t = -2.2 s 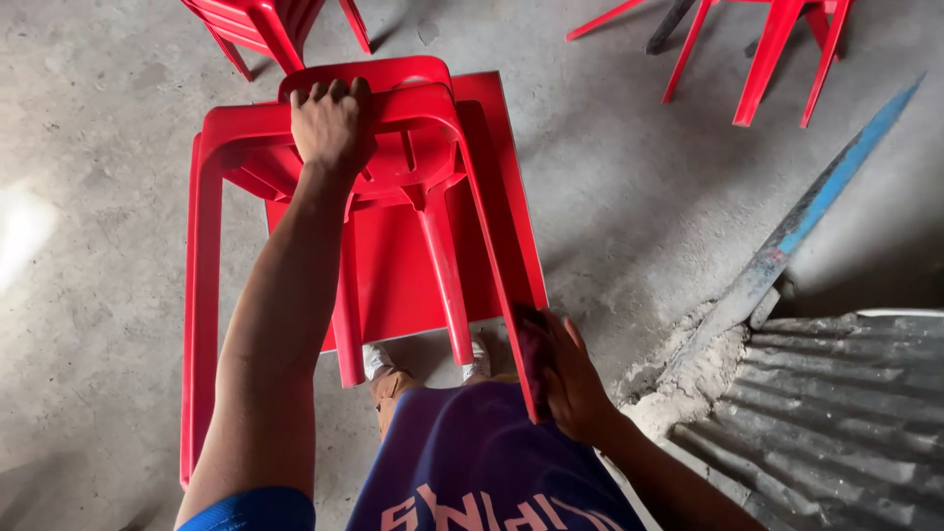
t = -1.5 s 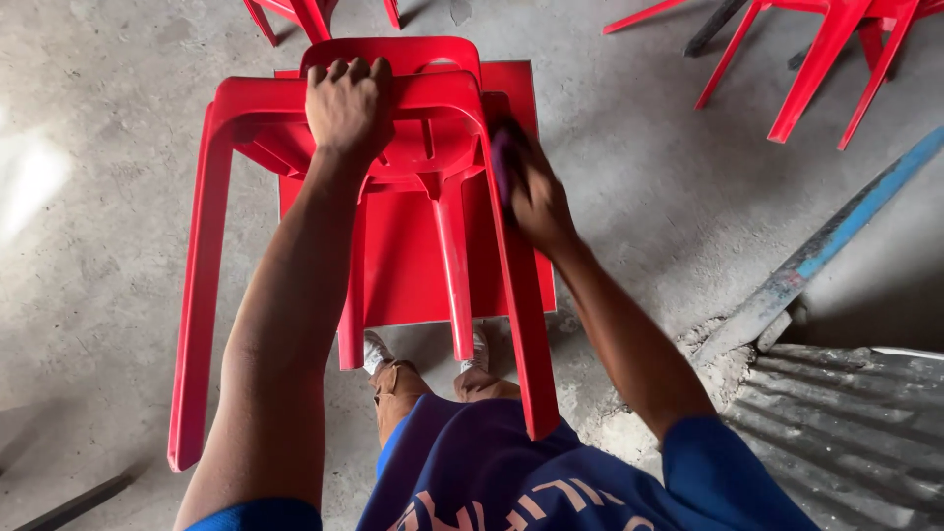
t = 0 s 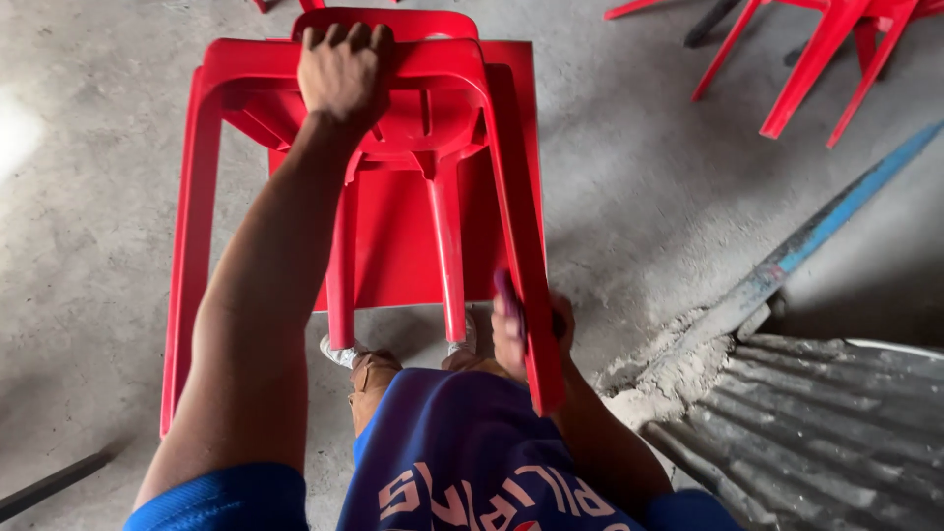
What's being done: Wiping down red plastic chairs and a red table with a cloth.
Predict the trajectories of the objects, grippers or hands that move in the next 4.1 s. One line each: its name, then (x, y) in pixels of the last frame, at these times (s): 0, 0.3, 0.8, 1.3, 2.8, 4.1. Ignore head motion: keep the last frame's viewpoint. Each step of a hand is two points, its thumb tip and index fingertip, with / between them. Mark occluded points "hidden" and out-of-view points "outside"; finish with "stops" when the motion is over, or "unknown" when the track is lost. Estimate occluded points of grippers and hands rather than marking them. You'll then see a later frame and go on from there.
red plastic chair: (369, 148) (376, 140) (375, 146) (373, 135) (301, 161) (333, 174)
purple cloth: (509, 299) (593, 343) (479, 105) (512, 348) (164, 324) (264, 316)
left hand: (374, 70)/(379, 28) (373, 71)/(382, 19) (388, 79)/(396, 30) (380, 64)/(383, 27) (130, 268)/(242, 243) (185, 241)/(223, 221)
right hand: (564, 293)/(505, 285) (587, 340)/(570, 353) (483, 130)/(508, 73) (501, 356)/(539, 301) (130, 391)/(139, 362) (280, 296)/(279, 285)

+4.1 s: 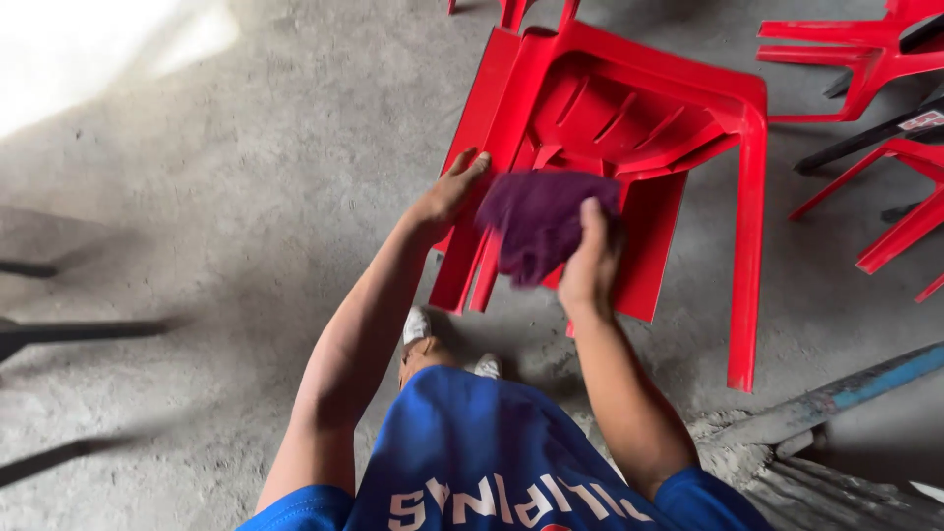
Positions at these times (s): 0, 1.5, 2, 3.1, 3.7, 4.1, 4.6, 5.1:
red plastic chair: (612, 140) (629, 131) (611, 146) (591, 110) (585, 106) (592, 123) (603, 139) (600, 142)
purple cloth: (541, 221) (671, 286) (725, 311) (569, 16) (519, 122) (565, 53) (471, 276) (518, 225)
left hand: (483, 147)/(482, 149) (532, 135)/(547, 66) (739, 227)/(726, 216) (495, 116)/(523, 128) (483, 112)/(529, 122) (499, 129)/(526, 139) (521, 133)/(540, 147) (529, 103)/(512, 122)
right hand: (577, 207)/(559, 203) (679, 277)/(680, 286) (747, 305)/(725, 281) (558, 41)/(578, 3) (524, 138)/(526, 110) (550, 82)/(568, 45) (473, 295)/(494, 264) (521, 226)/(522, 219)

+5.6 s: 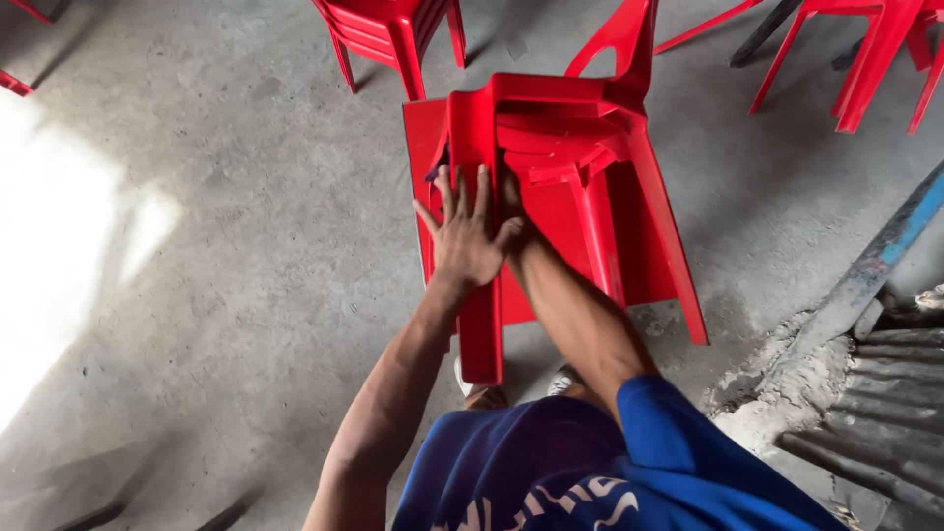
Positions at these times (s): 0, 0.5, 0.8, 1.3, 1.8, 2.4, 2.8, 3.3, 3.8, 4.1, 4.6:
red plastic chair: (553, 155) (565, 146) (562, 136) (557, 132) (548, 133) (548, 130) (543, 140) (543, 153) (556, 150) (564, 134) (548, 144)
purple cloth: (437, 171) (552, 188) (496, 75) (594, 72) (573, 122) (519, 120) (542, 131) (519, 140) (556, 131) (508, 126) (550, 205)
left hand: (517, 219)/(479, 167) (489, 206)/(456, 132) (479, 143)/(455, 82) (484, 143)/(471, 82) (480, 145)/(466, 86) (477, 137)/(463, 79) (468, 144)/(458, 81) (469, 150)/(459, 86) (477, 147)/(466, 86) (493, 122)/(471, 77) (466, 144)/(452, 89)
right hand: (518, 220)/(481, 170) (553, 195)/(547, 183) (508, 98)/(498, 57) (588, 103)/(601, 63) (550, 138)/(563, 112) (564, 132)/(577, 107) (541, 119)/(550, 105) (522, 137)/(516, 139) (584, 115)/(568, 110) (541, 124)/(523, 117) (572, 198)/(566, 191)

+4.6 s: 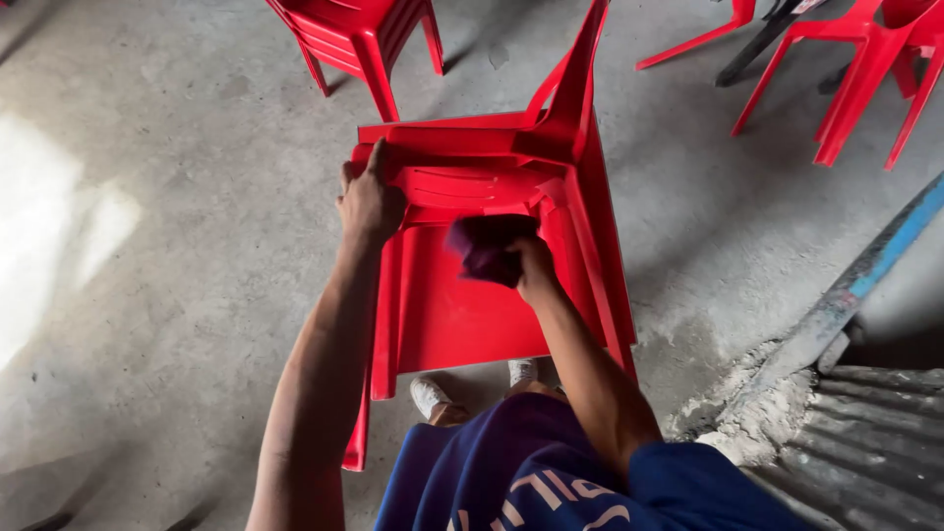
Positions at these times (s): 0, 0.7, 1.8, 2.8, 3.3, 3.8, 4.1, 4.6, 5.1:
red plastic chair: (479, 192) (484, 197) (494, 198) (486, 192) (491, 188) (493, 185) (486, 196) (494, 188) (478, 168)
purple cloth: (488, 246) (556, 175) (604, 245) (604, 324) (573, 191) (562, 188) (567, 216) (620, 259) (603, 231)
left hand: (391, 190)/(377, 132) (408, 204)/(401, 139) (547, 155)/(519, 123) (558, 161)/(511, 143) (555, 157)/(518, 130) (563, 154)/(525, 122) (553, 156)/(529, 129) (599, 216)/(557, 166) (569, 197)/(572, 178)
right hand: (510, 240)/(506, 232) (561, 193)/(564, 188) (617, 247)/(606, 236) (591, 359)/(600, 347) (568, 219)/(566, 189) (563, 220)/(553, 190) (564, 238)/(569, 224) (638, 250)/(631, 243) (607, 244)/(598, 236)

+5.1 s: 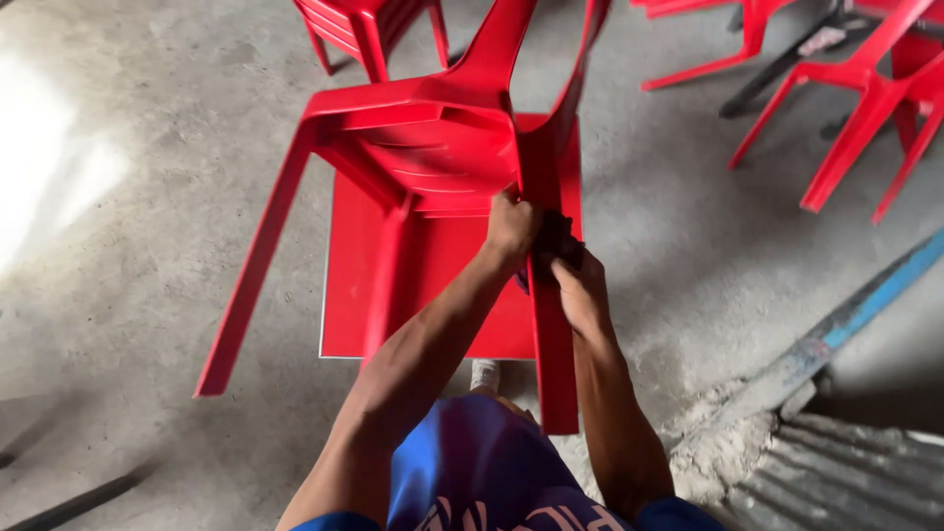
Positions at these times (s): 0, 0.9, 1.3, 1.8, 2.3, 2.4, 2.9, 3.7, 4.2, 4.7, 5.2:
red plastic chair: (435, 162) (451, 187) (435, 187) (432, 173) (446, 184) (443, 185) (450, 214) (476, 231) (458, 235) stops
purple cloth: (552, 243) (382, 150) (360, 195) (434, 102) (428, 126) (426, 132) (470, 146) (494, 136) (470, 128) (394, 31) (433, 165)
left hand: (528, 204)/(535, 185) (396, 221)/(394, 203) (367, 213)/(390, 200) (414, 216)/(358, 183) (403, 242)/(391, 178) (403, 240)/(388, 177) (394, 206)/(395, 204) (425, 164)/(432, 142) (416, 111)/(442, 48) outside (410, 192)/(404, 168)
right hand: (553, 257)/(547, 248) (375, 181)/(372, 132) (373, 228)/(378, 219) (428, 145)/(424, 115) (431, 168)/(420, 143) (434, 159)/(421, 138) (486, 166)/(465, 141) (512, 148)/(494, 121) (499, 127)/(465, 91) (424, 33)/outside (456, 178)/(434, 114)

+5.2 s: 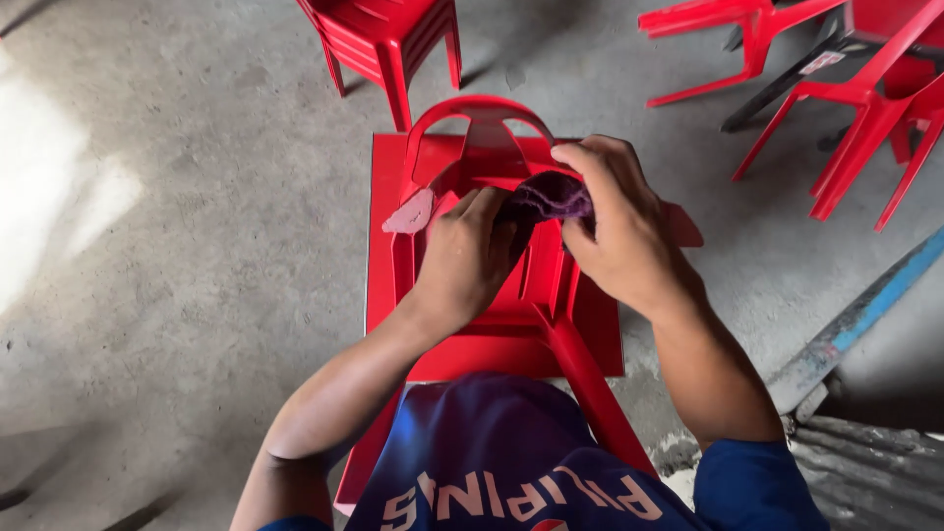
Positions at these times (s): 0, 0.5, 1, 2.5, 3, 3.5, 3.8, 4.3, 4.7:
purple cloth: (546, 201) (511, 274) (505, 247) (495, 252) (507, 206) (502, 195) (501, 205) (487, 170) (494, 182)
left hand: (517, 224)/(512, 202) (489, 269)/(485, 250) (465, 255)/(472, 243) (445, 268)/(442, 256) (487, 221)/(476, 199) (489, 212)/(487, 193) (489, 219)/(487, 194) (497, 219)/(492, 185) (512, 209)/(503, 169)
right hand: (568, 212)/(559, 156) (536, 273)/(538, 254) (531, 251)/(535, 239) (538, 231)/(549, 231) (511, 229)/(520, 201) (508, 218)/(505, 187) (521, 213)/(519, 190) (486, 188)/(487, 174) (531, 227)/(536, 207)

